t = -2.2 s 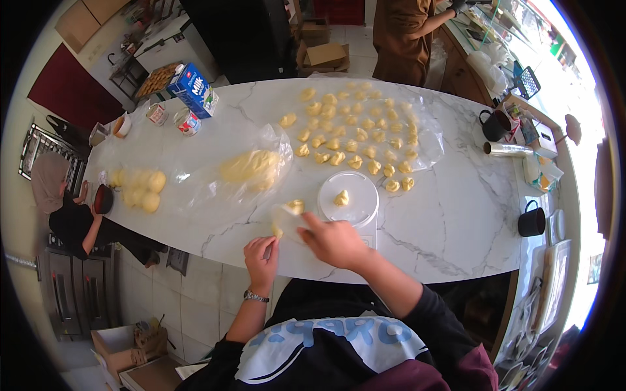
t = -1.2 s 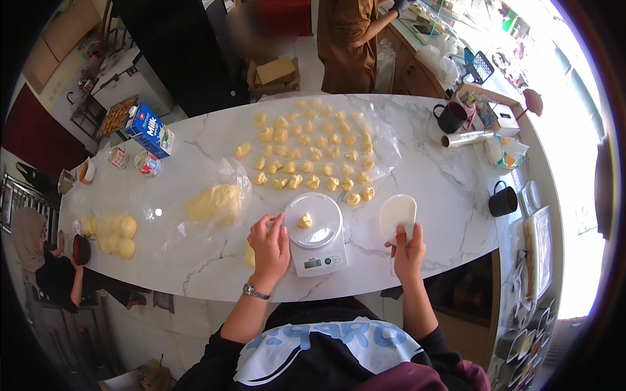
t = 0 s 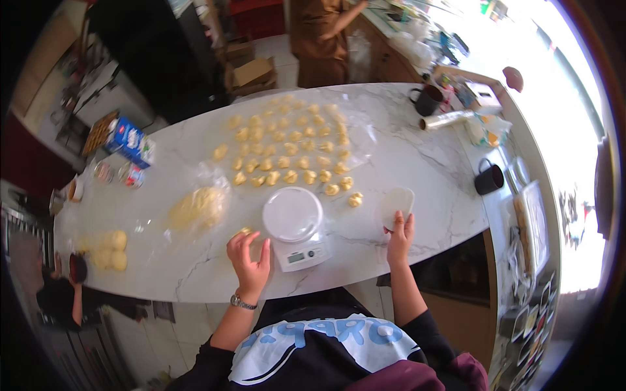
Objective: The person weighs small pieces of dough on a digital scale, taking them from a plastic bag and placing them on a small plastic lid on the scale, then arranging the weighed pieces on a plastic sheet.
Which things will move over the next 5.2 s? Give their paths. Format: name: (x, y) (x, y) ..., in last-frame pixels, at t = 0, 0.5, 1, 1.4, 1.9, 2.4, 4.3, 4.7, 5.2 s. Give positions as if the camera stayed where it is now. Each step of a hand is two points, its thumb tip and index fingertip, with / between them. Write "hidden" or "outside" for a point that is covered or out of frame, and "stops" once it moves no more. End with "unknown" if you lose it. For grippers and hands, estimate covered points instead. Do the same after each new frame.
white plastic dough scraper: (397, 207) (231, 248) (320, 218) (334, 200) (303, 189) (370, 210) (377, 218) (228, 252) (273, 252)
elongated lump of yellow dough: (245, 234) (237, 238) (239, 238) (240, 238) (239, 242) (239, 232) (244, 243) (251, 237) (244, 249)
small yellow dough piece: hidden (246, 259) (275, 226) (318, 191) stops
small yellow dough piece: hidden hidden hidden hidden hidden hidden hidden (242, 262) (244, 277)
left hand: (270, 244)/(256, 233) (250, 263)/(240, 259) (267, 231)/(269, 220) (264, 240)/(250, 218) (253, 250)/(245, 236) (252, 248)/(247, 230) (255, 246)/(237, 236) (249, 269)/(237, 260) (251, 279)/(248, 270)
right hand: (397, 212)/(394, 211) (244, 255)/(243, 246) (322, 231)/(327, 229) (336, 206)/(337, 200) (306, 192)/(309, 189) (370, 220)/(368, 216) (374, 230)/(375, 221) (241, 256)/(242, 247) (282, 264)/(287, 257)

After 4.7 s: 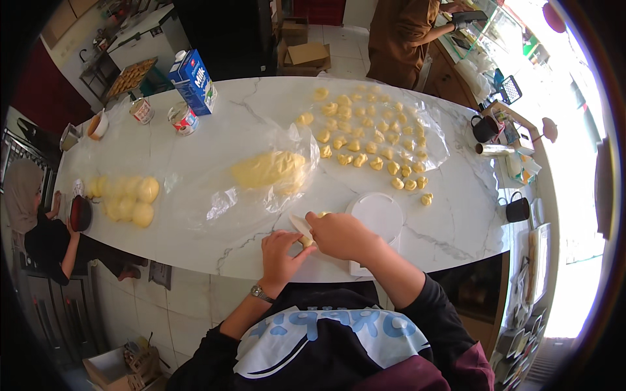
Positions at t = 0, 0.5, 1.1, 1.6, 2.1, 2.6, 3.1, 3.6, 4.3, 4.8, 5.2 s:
white plastic dough scraper: (300, 227) (347, 235) (445, 248) (439, 239) (385, 226) (314, 234) (434, 234) (444, 244) (340, 221) (313, 240) (409, 225)
elongated lump of yellow dough: (322, 215) (320, 226) (320, 226) (320, 226) (317, 225) (322, 227) (322, 227) (322, 227) (322, 227) (319, 227) (311, 223)
small yellow dough piece: (306, 240) (315, 257) (377, 220) (377, 220) (377, 220) (377, 220) (379, 221) (389, 185) (385, 178) stops
small yellow dough piece: hidden hidden hidden hidden hidden hidden hidden hidden hidden (303, 251) (371, 220)
left hand: (309, 249)/(301, 238) (320, 260)/(321, 250) (321, 243)/(307, 226) (320, 249)/(299, 244) (304, 239)/(298, 236) (301, 249)/(297, 246) (372, 220)/(375, 215) (384, 193)/(388, 186) (309, 239)/(299, 223) (308, 254)/(306, 247) (349, 221)/(357, 212)
right hand: (316, 233)/(318, 224) (354, 248)/(359, 242) (443, 255)/(442, 253) (439, 246)/(439, 243) (380, 244)/(386, 236) (326, 243)/(330, 236) (433, 244)/(434, 242) (443, 251)/(442, 251) (353, 228)/(360, 224) (321, 259)/(327, 243) (402, 239)/(407, 241)

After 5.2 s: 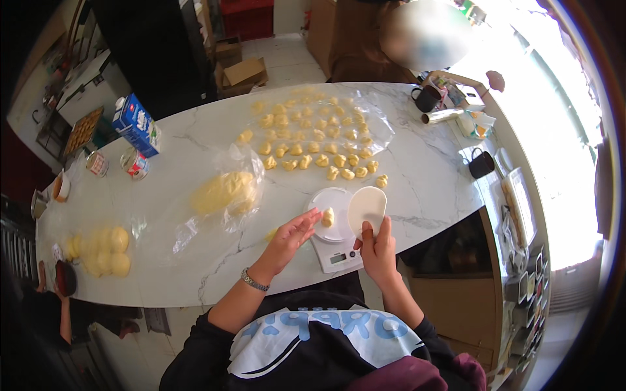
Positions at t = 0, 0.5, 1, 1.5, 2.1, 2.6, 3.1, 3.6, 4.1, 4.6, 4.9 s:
white plastic dough scraper: (367, 210) (392, 221) (397, 209) (392, 207) (323, 243) (308, 254) (382, 224) (316, 238) (305, 259) (327, 261) (338, 250)
elongated lump of yellow dough: (272, 235) (284, 238) stops
small yellow dough piece: (328, 217) (328, 217) (328, 217) (328, 217) (297, 266) (273, 235) (331, 209) (331, 209) (331, 209) (316, 171) (315, 175)
left hand: (306, 223)/(313, 212) (278, 250)/(282, 233) (288, 263)/(281, 236) (312, 242)/(319, 219) (302, 270)/(303, 263) (281, 241)/(278, 228) (304, 257)/(306, 249) (302, 268)/(301, 260) (307, 256)/(309, 245) (317, 179)/(319, 166) (305, 195)/(306, 169)
right hand: (364, 226)/(369, 226) (390, 232)/(392, 234) (394, 221)/(397, 223) (391, 218)/(392, 220) (333, 253)/(340, 247) (317, 271)/(322, 261) (380, 240)/(383, 236) (323, 258)/(331, 248) (306, 279)/(310, 265) (323, 277)/(323, 272) (334, 263)/(338, 255)

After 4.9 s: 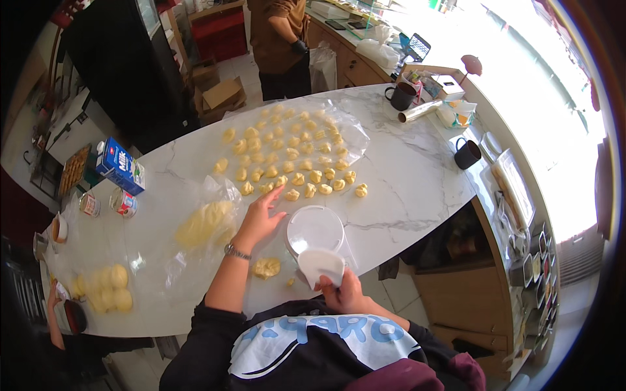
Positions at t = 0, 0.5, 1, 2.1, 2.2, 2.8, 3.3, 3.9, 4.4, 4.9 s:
white plastic dough scraper: (321, 267) (259, 258) (292, 246) (369, 215) (372, 217) (388, 223) (384, 222) (375, 221) stops
elongated lump of yellow dough: (266, 267) (257, 274) (269, 267) (269, 267) (269, 267) (269, 267) (275, 271) (282, 275) (278, 275) (274, 275)
small yellow dough piece: hidden hidden (258, 266) (309, 227) (309, 227) (309, 227) (309, 228) (308, 227) (312, 230) (275, 203)
left hand: (286, 214)/(283, 189) (267, 281)/(258, 270) (256, 263)/(260, 258) (281, 254)/(287, 243) (284, 249)/(289, 238) (260, 250)/(257, 242) (297, 236)/(304, 222) (285, 284)/(283, 275) (317, 237)/(313, 225) (277, 208)/(275, 198)
right hand: (318, 280)/(321, 271) (269, 268)/(274, 260) (300, 267)/(304, 254) (369, 230)/(374, 229) (371, 232)/(375, 231) (385, 237)/(389, 235) (382, 237)/(385, 234) stops

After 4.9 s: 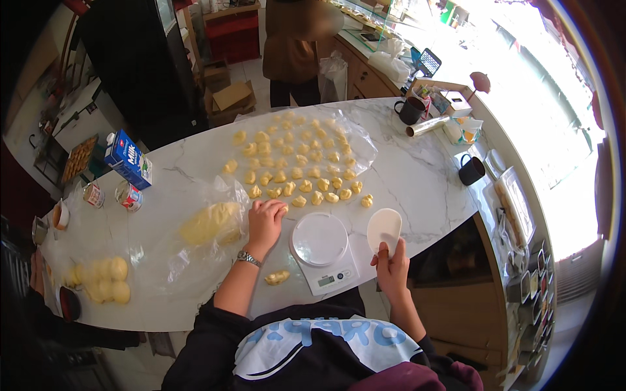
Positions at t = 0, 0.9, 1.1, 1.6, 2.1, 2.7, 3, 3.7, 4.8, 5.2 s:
white plastic dough scraper: (383, 232) (280, 275) (304, 259) (369, 242) (371, 230) (356, 229) (324, 248) (278, 267) (373, 234) (376, 231)
small yellow dough piece: hidden (268, 285) (272, 252) (309, 239) (309, 239) (313, 241) (264, 264) (237, 258) (317, 235) (317, 235)
left hand: (285, 213)/(283, 203) (273, 282)/(266, 276) (264, 247)/(271, 243) (284, 217)/(283, 211) (282, 255)/(276, 254) (310, 248)/(316, 236) (271, 267)/(269, 260) (234, 256)/(237, 249) (262, 279)/(262, 274) (293, 278)/(294, 272)
right hand: (382, 246)/(386, 243) (290, 291)/(295, 280) (312, 276)/(317, 268) (370, 256)/(370, 257) (372, 245)/(373, 242) (358, 246)/(357, 243) (329, 265)/(334, 258) (289, 283)/(294, 274) (373, 251)/(372, 245) (376, 247)/(374, 245)

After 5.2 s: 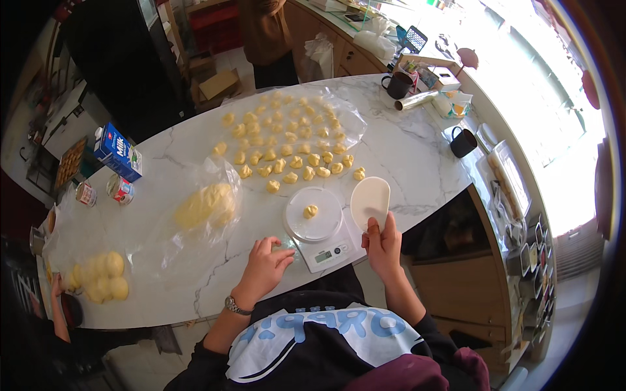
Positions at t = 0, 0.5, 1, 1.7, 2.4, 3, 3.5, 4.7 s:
white plastic dough scraper: (370, 202) (366, 200) (303, 227) (301, 223) (379, 195) (380, 191) (380, 193) (324, 212)
elongated lump of yellow dough: (276, 257) (276, 257) (276, 257) (276, 257) (276, 257) (276, 257) (276, 257) (299, 212)
small yellow dough piece: (310, 211) (314, 212) (258, 269) (265, 219) (308, 205) (308, 205) (258, 183) (255, 185)
left hand: (289, 258)/(290, 251) (316, 221)/(318, 208) (264, 269)/(261, 262) (251, 219)/(260, 210) (264, 267)/(260, 264) (306, 227)/(300, 221) (263, 191)/(261, 184) (274, 209)/(292, 207)
right hand: (371, 219)/(369, 217) (366, 218)/(365, 216) (311, 244)/(317, 240) (308, 244)/(313, 238) (380, 211)/(376, 209) (381, 206)/(378, 207) (381, 207)/(378, 208) (331, 231)/(333, 233)

